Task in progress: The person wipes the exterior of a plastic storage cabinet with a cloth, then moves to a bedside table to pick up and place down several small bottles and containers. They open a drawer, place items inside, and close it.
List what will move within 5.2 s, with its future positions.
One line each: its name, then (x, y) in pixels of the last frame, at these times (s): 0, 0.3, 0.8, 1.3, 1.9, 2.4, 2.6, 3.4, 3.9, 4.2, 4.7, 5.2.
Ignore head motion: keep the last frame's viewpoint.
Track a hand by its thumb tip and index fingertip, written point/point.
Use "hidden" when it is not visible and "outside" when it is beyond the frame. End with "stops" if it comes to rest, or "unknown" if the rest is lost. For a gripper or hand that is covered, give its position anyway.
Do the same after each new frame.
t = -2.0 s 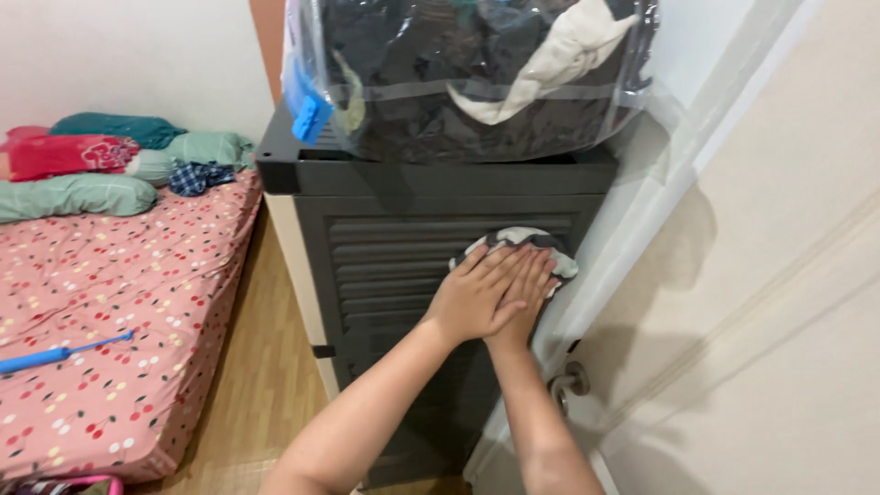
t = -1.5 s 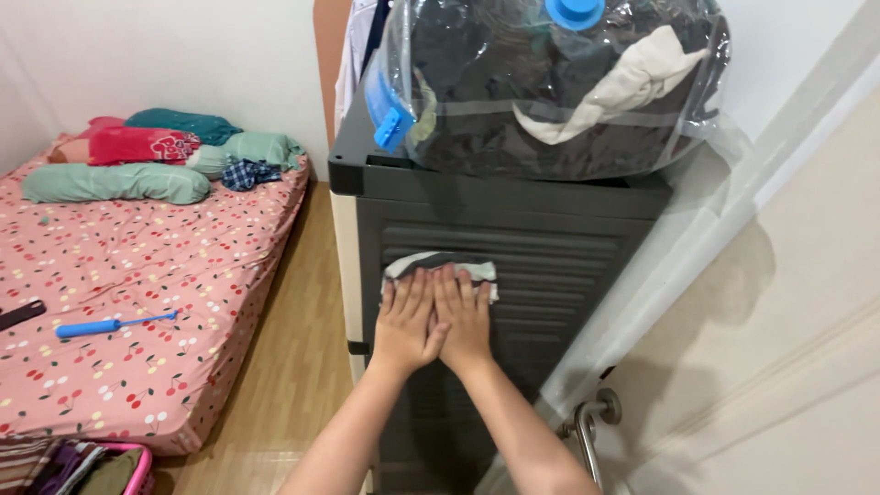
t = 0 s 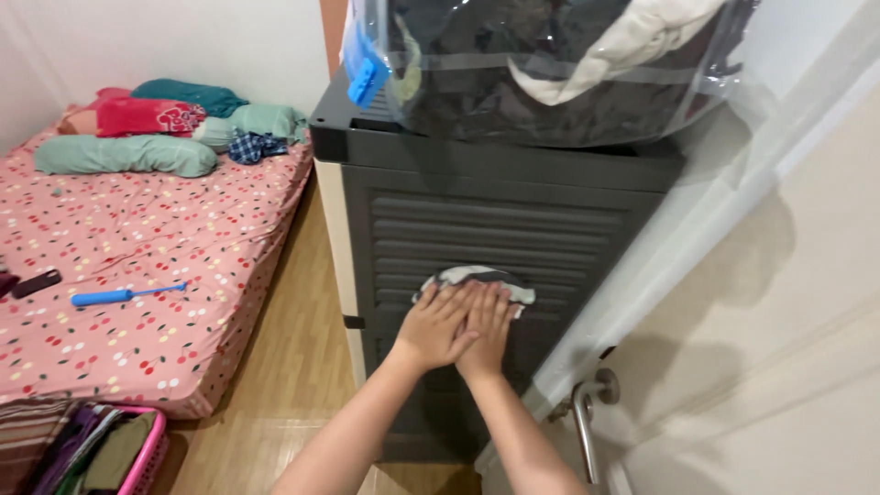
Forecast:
gray and white striped cloth: (477, 286) (428, 290) (398, 271) (386, 212) (360, 198) (361, 200) (364, 202) (358, 205) (372, 180) (363, 133) (382, 170) (401, 117)
left hand: (484, 338)/(480, 290) (436, 340)/(422, 294) (408, 323)/(389, 270) (357, 275)/(356, 210) (303, 244)/(341, 180) (316, 247)/(360, 191) (318, 246)/(362, 198) (309, 238)/(346, 194) (332, 203)/(364, 160) (307, 164)/(349, 112) (332, 181)/(369, 144) (359, 135)/(394, 99)
right hand: (463, 318)/(480, 286) (423, 325)/(419, 292) (399, 305)/(389, 269) (367, 248)/(375, 207) (326, 228)/(352, 195) (305, 234)/(367, 208) (322, 228)/(356, 207) (358, 226)/(355, 217) (380, 201)/(381, 180) (380, 177)/(372, 136) (387, 196)/(393, 176) (398, 145)/(408, 117)

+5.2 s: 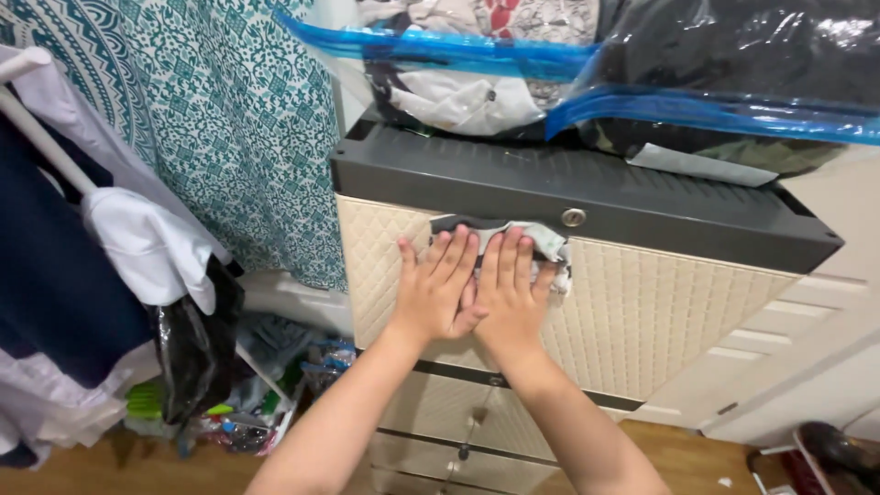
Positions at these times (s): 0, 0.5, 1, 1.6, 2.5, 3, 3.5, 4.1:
gray and white striped cloth: (503, 243) (502, 241) (450, 187) (423, 158) (406, 167) (697, 212) (691, 183) (655, 175)
left hand: (489, 314)/(477, 238) (467, 301)/(473, 229) (413, 254)/(411, 173) (396, 214)/(389, 136) (309, 194)/(353, 129) (460, 135)/(467, 152) (503, 155)/(495, 148) (498, 155)/(487, 151)
right hand: (474, 279)/(495, 238) (474, 266)/(508, 232) (427, 214)/(456, 176) (395, 175)/(415, 143) (375, 175)/(392, 146) (750, 219)/(727, 202) (742, 183)/(704, 184) (716, 165)/(666, 180)

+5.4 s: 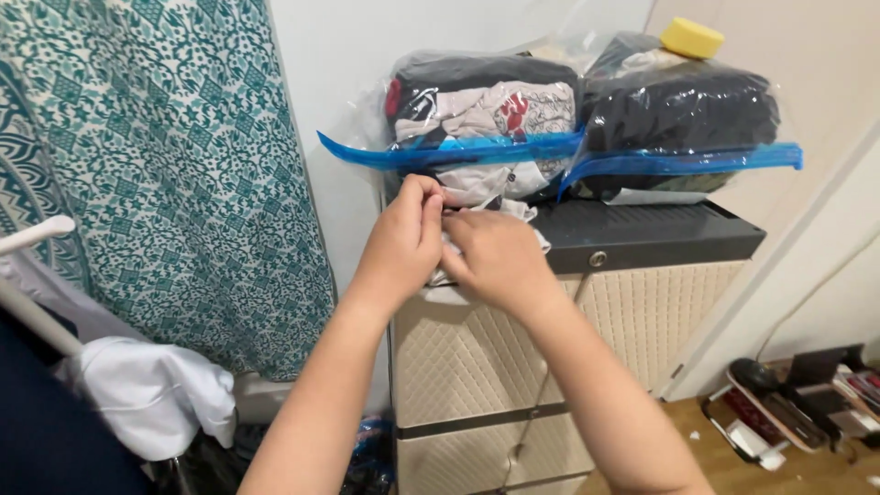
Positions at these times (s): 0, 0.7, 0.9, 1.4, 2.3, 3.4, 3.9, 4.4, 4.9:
gray and white striped cloth: (488, 234) (627, 228) (611, 229) (639, 237) (675, 226) (446, 337) (471, 285) (433, 414) (522, 397)
left hand: (434, 195)/(440, 195) (500, 220)/(494, 222) (558, 203)/(554, 211) (612, 188)/(607, 191) (601, 182)/(601, 183) (378, 242)/(388, 246) (376, 253)/(390, 254) (368, 257)/(391, 247) (374, 265)/(386, 265)
right hand: (432, 246)/(444, 233) (640, 213)/(629, 209) (589, 226)/(592, 212) (614, 228)/(596, 225) (646, 222)/(653, 230) (405, 376)/(402, 343) (411, 318)/(428, 277) (403, 441)/(402, 415) (491, 412)/(509, 387)

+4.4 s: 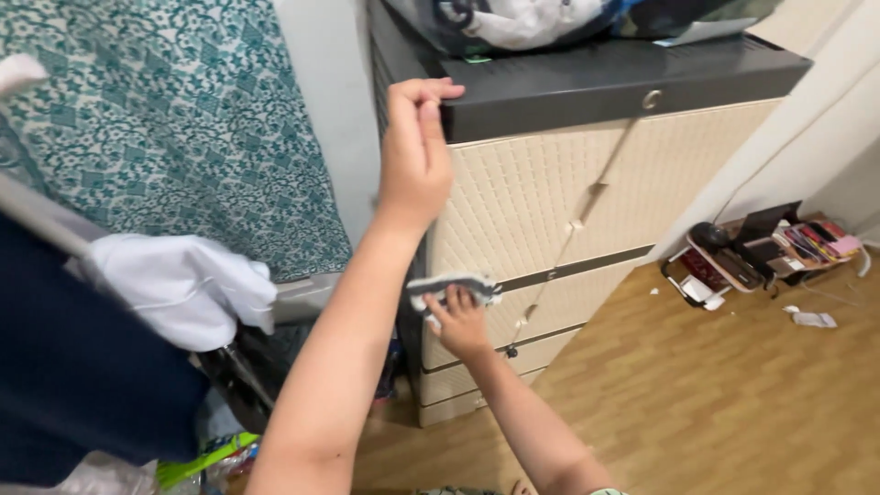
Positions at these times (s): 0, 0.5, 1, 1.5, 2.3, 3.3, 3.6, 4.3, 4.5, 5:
gray and white striped cloth: (452, 292) (538, 268) (536, 185) (556, 228) (603, 232) (695, 160) (653, 204) (677, 184) (635, 209) (544, 256)
left hand: (424, 104)/(445, 92) (433, 113)/(442, 115) (446, 123)/(448, 122) (612, 131)/(594, 132) (651, 104)/(638, 102) (714, 189)/(702, 185) (674, 225)/(666, 221) (692, 209)/(684, 207) (647, 235)/(641, 234) (550, 284)/(544, 283)
right hand: (426, 318)/(424, 295) (508, 284)/(525, 260) (494, 212)/(501, 171) (533, 250)/(522, 236) (573, 250)/(585, 221) (640, 197)/(661, 161) (608, 233)/(622, 204) (636, 206)/(651, 180) (596, 231)/(604, 211) (516, 286)/(519, 260)

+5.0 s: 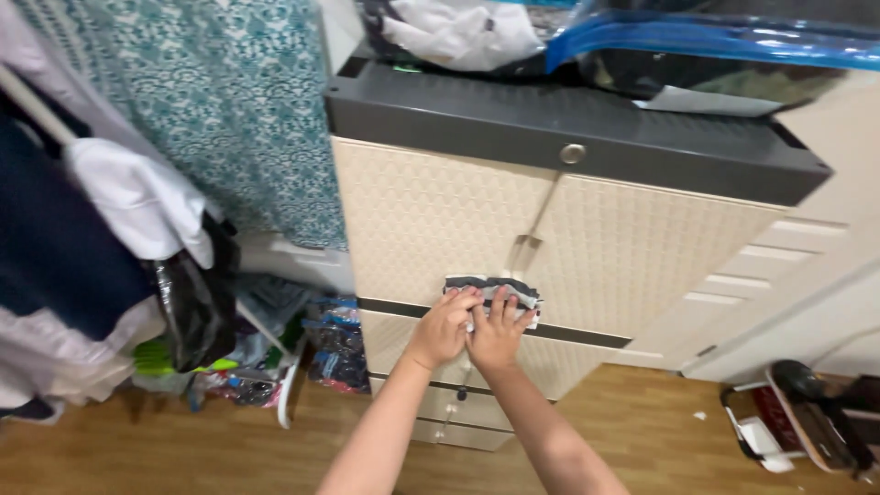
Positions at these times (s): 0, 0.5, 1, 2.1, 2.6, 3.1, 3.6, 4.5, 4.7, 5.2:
gray and white striped cloth: (492, 296) (404, 306) (427, 330) (572, 369) (597, 435) (714, 485) outside hidden hidden hidden
left hand: (472, 322)/(470, 319) (368, 331)/(375, 330) (405, 355)/(409, 354) (551, 387)/(548, 388) (563, 402)/(565, 404) (673, 417)/(680, 420) outside outside unknown
right hand: (462, 317)/(474, 292) (399, 334)/(379, 312) (433, 347)/(407, 337) (552, 394)/(543, 369) (593, 439)/(595, 428) outside/(692, 467) outside outside outside unknown

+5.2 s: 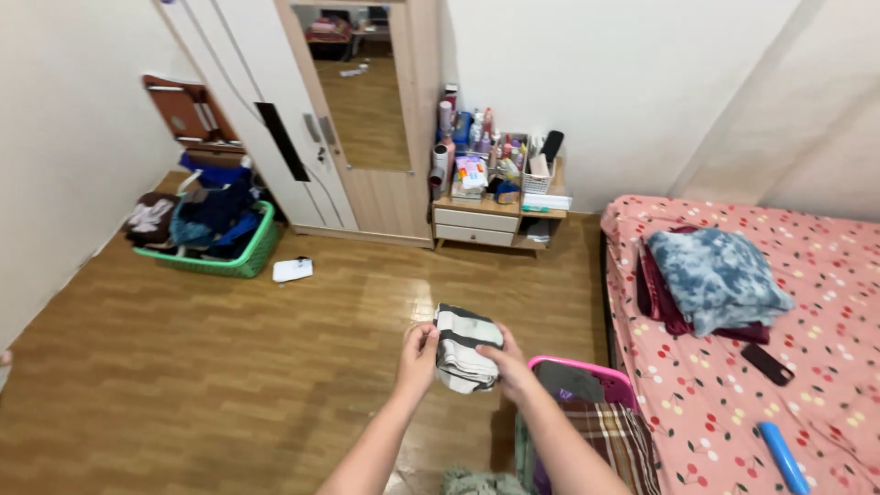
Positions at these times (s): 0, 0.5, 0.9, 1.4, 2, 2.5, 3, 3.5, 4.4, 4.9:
gray and white striped cloth: (467, 348) (510, 265) (505, 191) (484, 145) (481, 148) (483, 165) stops
lavender bottle with white cap: (445, 117) (445, 117) (445, 117) (445, 117) (445, 117) (445, 117) (445, 117) (455, 116) (458, 74) outside
left hand: (434, 329)/(436, 331) (491, 258)/(490, 261) (485, 199)/(488, 204) (473, 158)/(476, 164) (471, 150)/(473, 156) (477, 159)/(478, 166) (475, 125)/(479, 129) (465, 106)/(446, 110) (465, 61)/(451, 60) outside
right hand: (473, 345)/(487, 320) (517, 255)/(528, 244) (537, 165)/(527, 169) (487, 130)/(489, 135) (483, 144)/(495, 148) (485, 165)/(491, 167) (477, 124)/(476, 127) (482, 105)/(479, 106) (469, 73)/(467, 74) outside

